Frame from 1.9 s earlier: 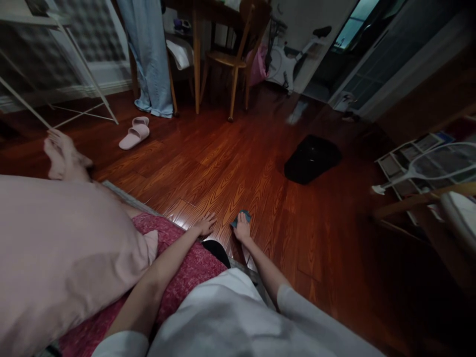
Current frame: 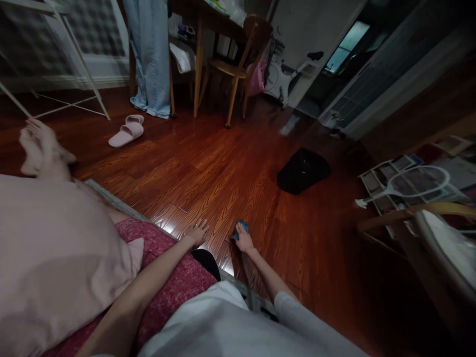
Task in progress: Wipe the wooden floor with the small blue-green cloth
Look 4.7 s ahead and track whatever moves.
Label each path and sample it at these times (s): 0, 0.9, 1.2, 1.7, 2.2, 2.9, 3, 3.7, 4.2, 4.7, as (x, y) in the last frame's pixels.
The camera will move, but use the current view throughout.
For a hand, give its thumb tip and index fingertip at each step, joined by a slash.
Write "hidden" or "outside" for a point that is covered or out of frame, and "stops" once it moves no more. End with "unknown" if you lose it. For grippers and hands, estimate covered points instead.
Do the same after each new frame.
small blue-green cloth: (240, 229) (250, 238) (249, 259) (258, 221) (264, 202) (258, 196) (252, 198) (252, 189) (253, 187) (242, 210)
left hand: (204, 240)/(210, 227) (201, 240)/(209, 226) (202, 241)/(209, 227) (204, 239)/(211, 227) (213, 231)/(218, 219) (221, 232)/(223, 221) stops
right hand: (237, 242)/(235, 226) (245, 247)/(245, 232) (245, 274)/(243, 254) (252, 227)/(252, 218) (255, 203)/(257, 201) (254, 201)/(253, 193) (248, 206)/(246, 196) (246, 190)/(247, 186) (244, 190)/(246, 186) (236, 216)/(236, 205)

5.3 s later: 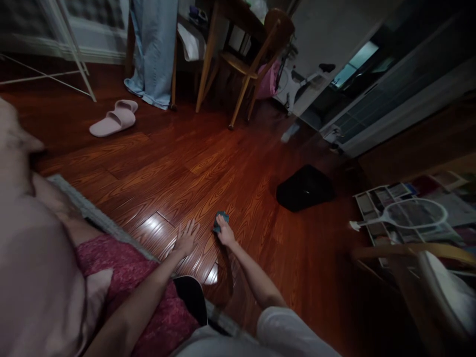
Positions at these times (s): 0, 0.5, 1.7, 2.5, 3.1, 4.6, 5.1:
small blue-green cloth: (221, 221) (231, 193) (227, 251) (226, 252) (223, 268) (228, 269) (233, 244)
left hand: (195, 240)/(199, 225) (195, 242)/(200, 226) (188, 254)/(195, 235) (186, 259)/(192, 240) stops
right hand: (219, 234)/(215, 217) (226, 199)/(228, 189) (216, 257)/(223, 241) (216, 261)/(221, 244) (217, 282)/(218, 262) (220, 282)/(222, 262) (222, 248)/(229, 235)

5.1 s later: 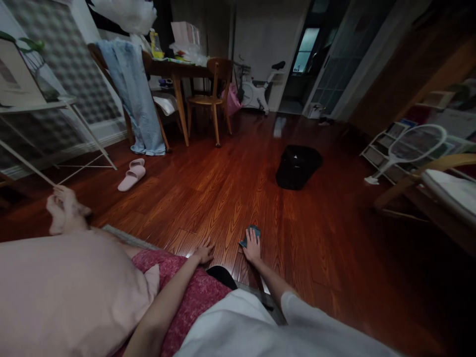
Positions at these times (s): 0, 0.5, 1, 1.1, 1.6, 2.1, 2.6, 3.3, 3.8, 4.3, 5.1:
small blue-green cloth: (251, 236) (260, 246) (258, 237) (258, 242) (258, 236) (241, 248) (241, 239) (265, 234) (267, 249) (263, 234) (293, 237)
right hand: (243, 242)/(246, 230) (253, 257)/(254, 242) (250, 245)/(252, 232) (253, 255)/(251, 240) (249, 242)/(252, 233) (242, 267)/(234, 251) (237, 252)/(233, 239) (254, 239)/(258, 228) (267, 265)/(261, 251) (253, 239)/(257, 229) (279, 238)/(286, 232)

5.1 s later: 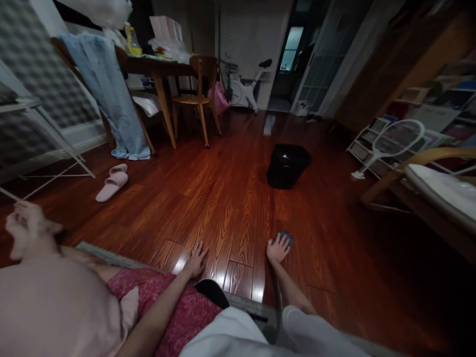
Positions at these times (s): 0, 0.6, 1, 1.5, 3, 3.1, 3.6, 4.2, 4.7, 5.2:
small blue-green cloth: (285, 239) (293, 229) (291, 212) (245, 200) (259, 250) (254, 254) (319, 275) (320, 263) (326, 242) (276, 208)
left hand: (202, 268)/(208, 248) (232, 272)/(226, 241) (235, 274)/(226, 244) (234, 275)/(225, 245) (221, 276)/(224, 248) (217, 278)/(222, 250) (219, 273)/(224, 248) (237, 278)/(238, 244) (236, 282)/(237, 247) (238, 285)/(237, 248)
right hand: (272, 240)/(278, 234) (285, 234)/(287, 225) (280, 212)/(286, 208) (237, 207)/(239, 199) (250, 260)/(252, 248) (248, 266)/(245, 252) (307, 278)/(311, 267) (308, 268)/(312, 256) (313, 237)/(322, 236) (266, 211)/(271, 205)

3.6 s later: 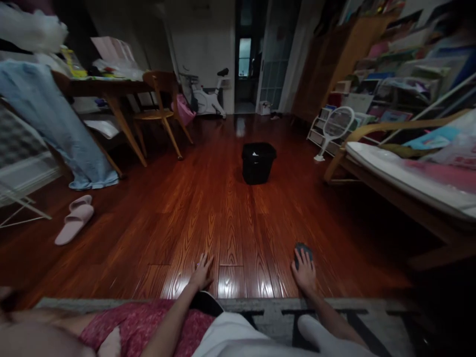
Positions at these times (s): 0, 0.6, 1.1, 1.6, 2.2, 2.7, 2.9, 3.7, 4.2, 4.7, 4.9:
small blue-green cloth: (303, 255) (302, 244) (303, 224) (256, 204) (224, 222) (211, 247) (213, 248) (157, 262) (215, 249) (147, 266) (173, 258)
left hand: (211, 283)/(213, 256) (230, 282)/(227, 248) (230, 287)/(227, 251) (233, 289)/(227, 252) (236, 280)/(226, 248) (217, 265)/(208, 244) (222, 267)/(218, 244) (172, 259)/(157, 257) (224, 265)/(220, 246) (162, 264)/(151, 261) (190, 260)/(178, 253)
right hand: (294, 261)/(295, 250) (293, 252)/(294, 240) (292, 222)/(299, 219) (248, 209)/(251, 202) (221, 233)/(218, 224) (214, 251)/(209, 242) (238, 242)/(234, 233) (244, 241)/(243, 229) stops

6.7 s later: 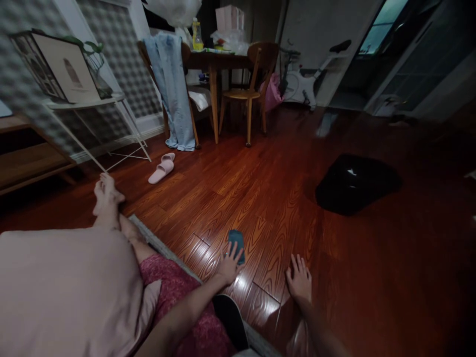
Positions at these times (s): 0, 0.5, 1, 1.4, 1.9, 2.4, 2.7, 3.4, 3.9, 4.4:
small blue-green cloth: (236, 247) (210, 228) (236, 248) (238, 245) (225, 240) (224, 236) (211, 237) (200, 234) (248, 255) (203, 236)
left hand: (243, 265)/(243, 249) (214, 239)/(215, 228) (243, 271)/(243, 253) (238, 260)/(242, 249) (234, 260)/(232, 244) (226, 251)/(229, 238) (222, 251)/(218, 238) (210, 245)/(208, 232) (248, 275)/(253, 261) (215, 249)/(210, 237)

